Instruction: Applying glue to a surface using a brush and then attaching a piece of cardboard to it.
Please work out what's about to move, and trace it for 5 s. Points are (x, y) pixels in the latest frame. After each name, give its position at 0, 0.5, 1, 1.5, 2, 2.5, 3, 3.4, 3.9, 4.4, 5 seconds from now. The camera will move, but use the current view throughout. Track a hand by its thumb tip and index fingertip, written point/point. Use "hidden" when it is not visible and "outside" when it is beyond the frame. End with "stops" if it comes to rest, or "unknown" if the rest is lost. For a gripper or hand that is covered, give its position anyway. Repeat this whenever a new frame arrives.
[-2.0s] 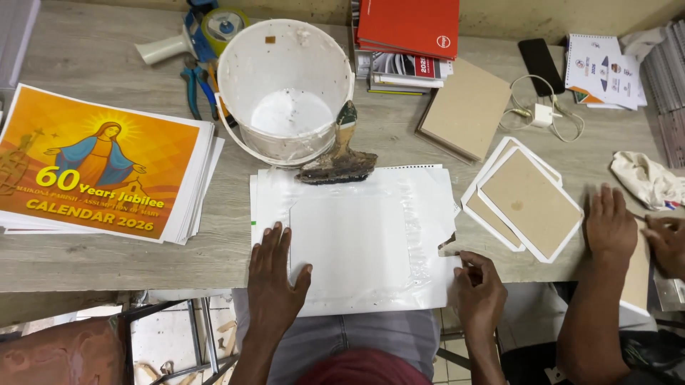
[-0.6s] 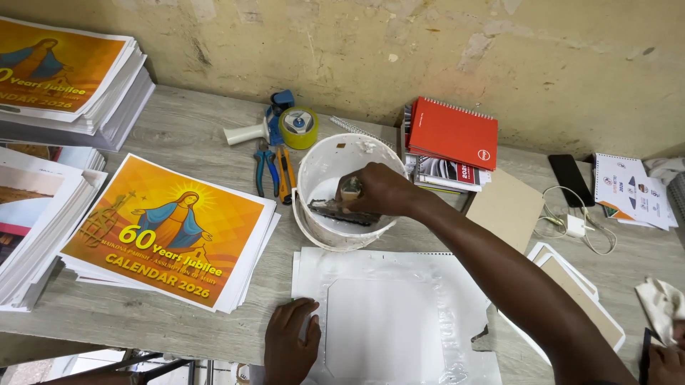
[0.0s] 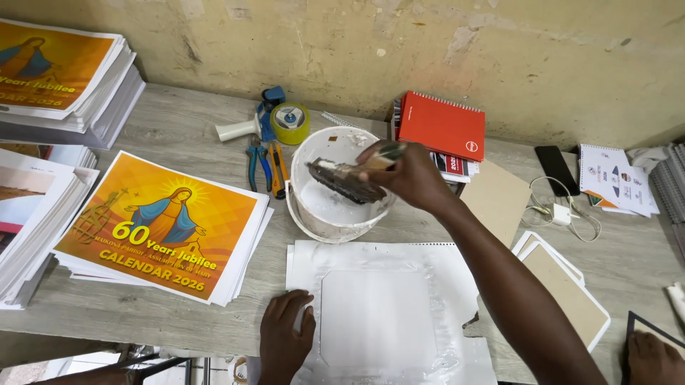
wide glue brush with wooden handle: (359, 174) (454, 242) (384, 287) (403, 273) (411, 297) (463, 320) (384, 346) (371, 326) (359, 273) (466, 289) outside
left hand: (309, 309)/(312, 297) (310, 307)/(313, 296) (324, 321)/(309, 284) (324, 320)/(309, 285) (326, 320)/(312, 291) (326, 318)/(314, 290) (315, 308)/(323, 298) (301, 311)/(309, 283) (324, 321)/(294, 278) (322, 311)/(300, 273) (328, 308)/(306, 280)
right hand: (362, 176)/(360, 165) (480, 242)/(476, 230) (379, 300)/(389, 277) (388, 273)/(407, 266) (388, 297)/(411, 302) (442, 319)/(461, 338) (379, 352)/(371, 338) (358, 338)/(367, 318) (348, 280)/(360, 263) (449, 284)/(469, 287) outside

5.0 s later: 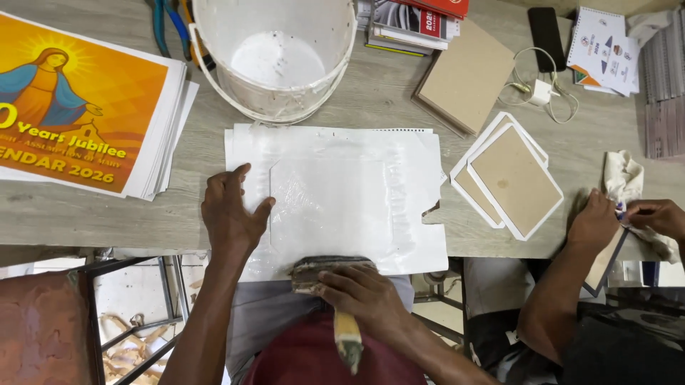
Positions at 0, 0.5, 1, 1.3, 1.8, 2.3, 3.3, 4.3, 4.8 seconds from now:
wide glue brush with wooden handle: (340, 296) (313, 217) (423, 179) (374, 133) (338, 112) stops
brown cardboard rectangle: (467, 75) (467, 75) (467, 75) (467, 75) (467, 75) (473, 64) (355, 200) (331, 208) (331, 206)
left hand: (275, 197)/(246, 168) (249, 198)/(235, 166) (271, 215)/(245, 174) (265, 204)/(251, 171) (258, 198)/(252, 179) (257, 198)/(253, 181) (278, 213)/(273, 184) (270, 216)/(274, 186) (271, 214)/(276, 185)
right hand: (329, 295)/(322, 290) (290, 227)/(317, 231) (404, 175)/(426, 180) (368, 139)/(377, 124) (432, 99)/(457, 69) (441, 104)/(456, 91) (406, 202)/(415, 190) (380, 209)/(392, 193) (383, 214)/(386, 195)

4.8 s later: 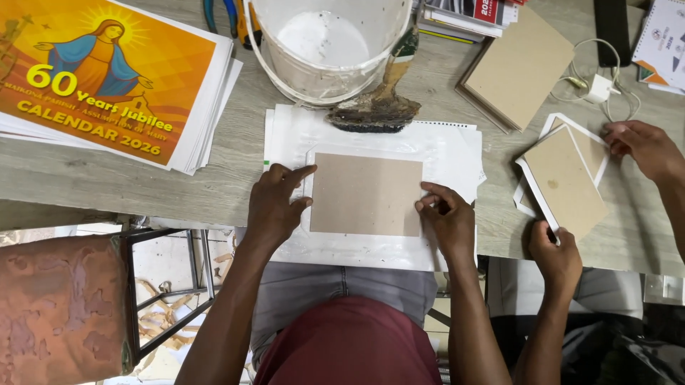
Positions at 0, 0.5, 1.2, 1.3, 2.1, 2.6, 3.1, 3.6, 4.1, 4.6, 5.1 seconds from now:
left hand: (306, 198)/(312, 169) (309, 196)/(314, 169) (305, 196)/(312, 168) (305, 197)/(312, 167) (307, 197)/(313, 168) (305, 197)/(313, 168) (306, 197)/(313, 167) (307, 197)/(313, 168) (307, 197)/(313, 168) (322, 203)/(340, 189) (327, 213)/(353, 190)
right hand: (418, 207)/(421, 187) (418, 209)/(421, 190) (418, 209)/(418, 191) (418, 209)/(419, 190) (418, 209)/(419, 189) (418, 208)/(419, 189) (418, 210)/(419, 192) (418, 208)/(418, 189) (417, 208)/(418, 190) (418, 205)/(419, 191) (383, 217)/(385, 203)

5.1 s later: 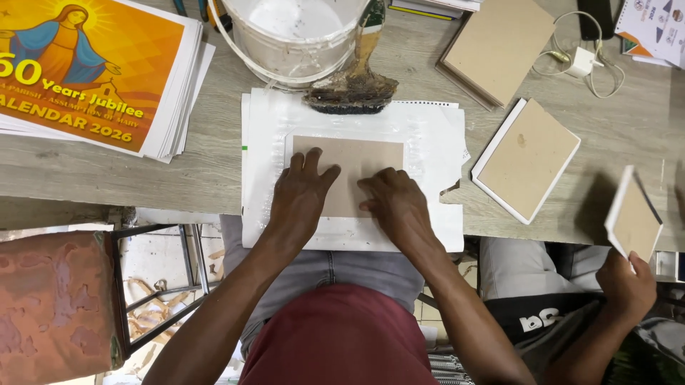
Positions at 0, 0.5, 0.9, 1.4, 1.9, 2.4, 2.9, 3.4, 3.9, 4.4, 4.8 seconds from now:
brown cardboard rectangle: (348, 178) (349, 176) (348, 177) (348, 176) (349, 175) (348, 176) (348, 176) (348, 177) (350, 175) (403, 172) (448, 170)
cover sheet, white on one side and black on the other: (347, 178) (347, 178) (347, 178) (347, 176) (348, 175) (347, 176) (347, 176) (347, 177) (347, 175) (452, 146) (674, 151)
left hand: (308, 196)/(334, 171) (329, 203)/(332, 189) (343, 225)/(348, 209) (341, 225)/(347, 208) (335, 225)/(347, 208) (338, 220)/(347, 205) (338, 219)/(347, 204) (320, 214)/(333, 192) (323, 242)/(334, 237) (330, 233)/(331, 219) (326, 228)/(332, 221)
right hand: (366, 198)/(367, 183) (350, 223)/(350, 210) (350, 224)/(355, 212) (348, 223)/(354, 211) (346, 220)/(352, 211) (342, 222)/(350, 210) (345, 222)/(351, 210) (338, 215)/(339, 204) (332, 218)/(333, 213) (468, 201)/(466, 206) (649, 201)/(644, 202)

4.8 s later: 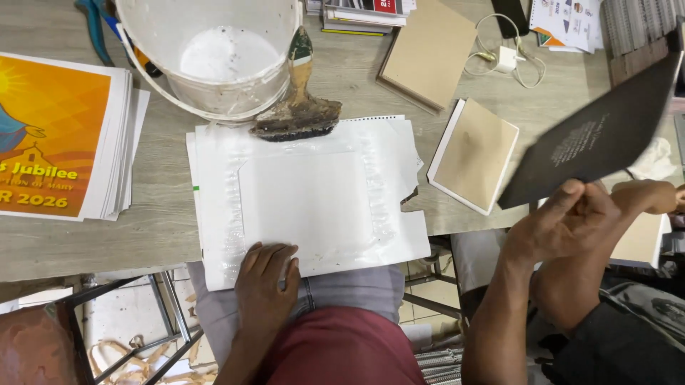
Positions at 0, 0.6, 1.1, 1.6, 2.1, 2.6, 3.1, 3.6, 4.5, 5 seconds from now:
wide glue brush with wooden handle: (299, 105) (299, 105) (335, 13) (210, 37) (347, 24) (286, 140) (360, 165) (397, 196) (270, 241) (268, 282)
brown cardboard rectangle: (406, 178) (471, 165) stops
cover sheet, white on one side and black on the other: (589, 134) (471, 165) stops
left hand: (292, 258)/(296, 249) (228, 211)/(223, 197) (231, 208)/(227, 198) (219, 213)/(216, 198) (224, 211)/(209, 188) (240, 220)/(206, 184) (239, 217)/(204, 186) (241, 218)/(218, 192) (201, 206)/(205, 188) (213, 210)/(210, 190)
right hand: (575, 183)/(573, 184) (315, 130)/(331, 86) (317, 37)/outside (214, 53)/(235, 25) (365, 6)/(362, 9) (276, 159)/(280, 132) (338, 171)/(358, 176) (376, 200)/(388, 199) (277, 233)/(256, 229) (274, 294)/(257, 284)

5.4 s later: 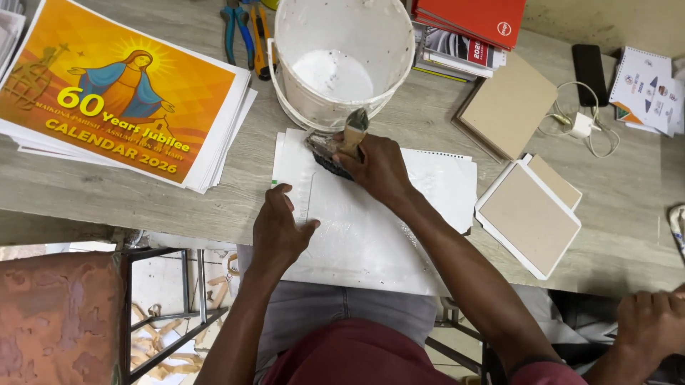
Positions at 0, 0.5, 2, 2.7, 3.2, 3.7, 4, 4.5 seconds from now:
wide glue brush with wooden handle: (341, 148) (446, 206) (373, 136) stops
brown cardboard rectangle: (508, 106) (508, 106) (508, 106) (508, 106) (508, 106) (514, 103) (514, 103) (546, 79)
left hand: (313, 227)/(288, 192) (313, 221)/(291, 194) (309, 217)/(295, 198) (307, 214)/(294, 197) stops
right hand: (329, 163)/(362, 172) (432, 202)/(448, 201) (439, 157)/(448, 145) (460, 240)/(469, 231) (488, 139)/(508, 118) (475, 130)/(482, 118) (479, 131)/(485, 120) (573, 102)/(554, 99)

